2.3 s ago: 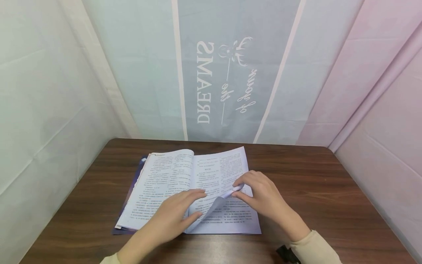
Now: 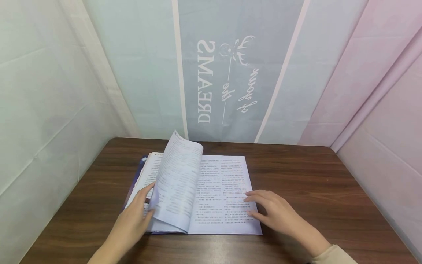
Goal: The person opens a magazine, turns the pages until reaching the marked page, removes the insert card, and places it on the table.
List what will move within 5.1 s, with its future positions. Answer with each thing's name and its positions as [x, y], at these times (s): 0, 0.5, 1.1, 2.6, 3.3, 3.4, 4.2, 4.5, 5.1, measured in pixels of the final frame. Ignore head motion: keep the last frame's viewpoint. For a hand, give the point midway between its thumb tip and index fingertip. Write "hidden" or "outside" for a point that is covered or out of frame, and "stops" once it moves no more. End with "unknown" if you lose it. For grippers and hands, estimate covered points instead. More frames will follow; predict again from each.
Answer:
left hand: [154, 200] [143, 204] [139, 212] [137, 214] [179, 202] [184, 204] [222, 202] [222, 198] [206, 189]
right hand: [251, 211] [255, 219] [255, 220] [252, 208] [246, 197] [245, 197] [235, 194] [232, 192] [236, 186]

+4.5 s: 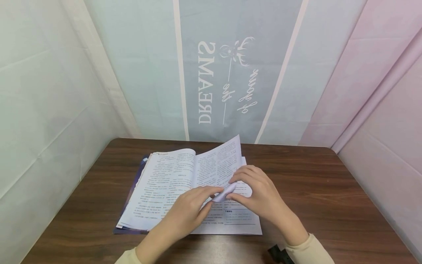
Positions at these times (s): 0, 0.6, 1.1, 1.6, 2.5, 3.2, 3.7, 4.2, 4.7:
left hand: [222, 198] [206, 189] [180, 187] [158, 191] [137, 206] [137, 215] [140, 217] [141, 218] [146, 215]
right hand: [232, 192] [236, 186] [245, 191] [250, 201] [252, 213] [254, 217] [253, 217] [251, 212] [249, 204]

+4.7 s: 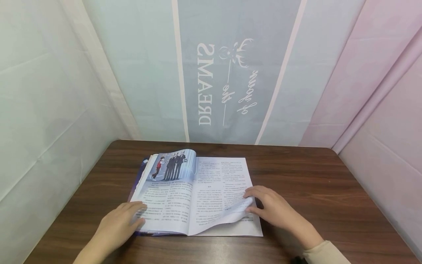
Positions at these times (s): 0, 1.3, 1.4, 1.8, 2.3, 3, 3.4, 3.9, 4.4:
left hand: [147, 217] [216, 205] [216, 204] [210, 199] [187, 193] [159, 197] [150, 200] [143, 210] [138, 215]
right hand: [249, 206] [228, 194] [227, 194] [226, 188] [231, 193] [241, 205] [246, 210] [251, 217] [254, 221]

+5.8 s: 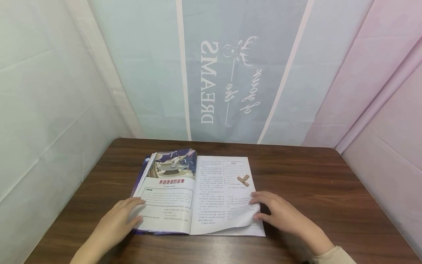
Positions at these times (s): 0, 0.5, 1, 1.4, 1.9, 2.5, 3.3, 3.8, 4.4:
left hand: [145, 214] [166, 207] [194, 207] [213, 209] [224, 205] [219, 198] [189, 191] [172, 194] [157, 198]
right hand: [256, 213] [253, 206] [249, 200] [243, 197] [234, 194] [230, 190] [245, 191] [251, 199] [256, 208]

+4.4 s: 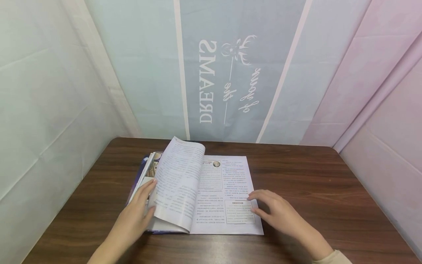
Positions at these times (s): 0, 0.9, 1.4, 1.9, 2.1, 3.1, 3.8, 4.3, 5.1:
left hand: [156, 197] [143, 209] [141, 216] [139, 217] [139, 217] [153, 207] [200, 205] [214, 206] [201, 195]
right hand: [254, 207] [257, 218] [256, 219] [255, 216] [254, 214] [246, 198] [232, 193] [226, 193] [225, 189]

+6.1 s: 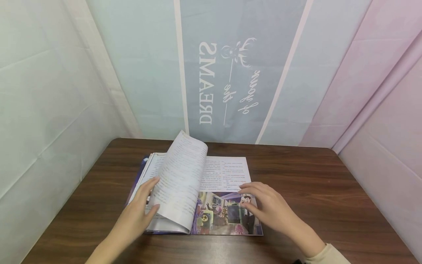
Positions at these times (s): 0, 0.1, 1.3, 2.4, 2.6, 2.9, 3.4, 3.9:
left hand: [159, 195] [155, 196] [139, 217] [138, 219] [139, 219] [151, 214] [181, 213] [208, 205]
right hand: [243, 201] [245, 203] [255, 221] [254, 216] [254, 216] [252, 212] [248, 203] [241, 194]

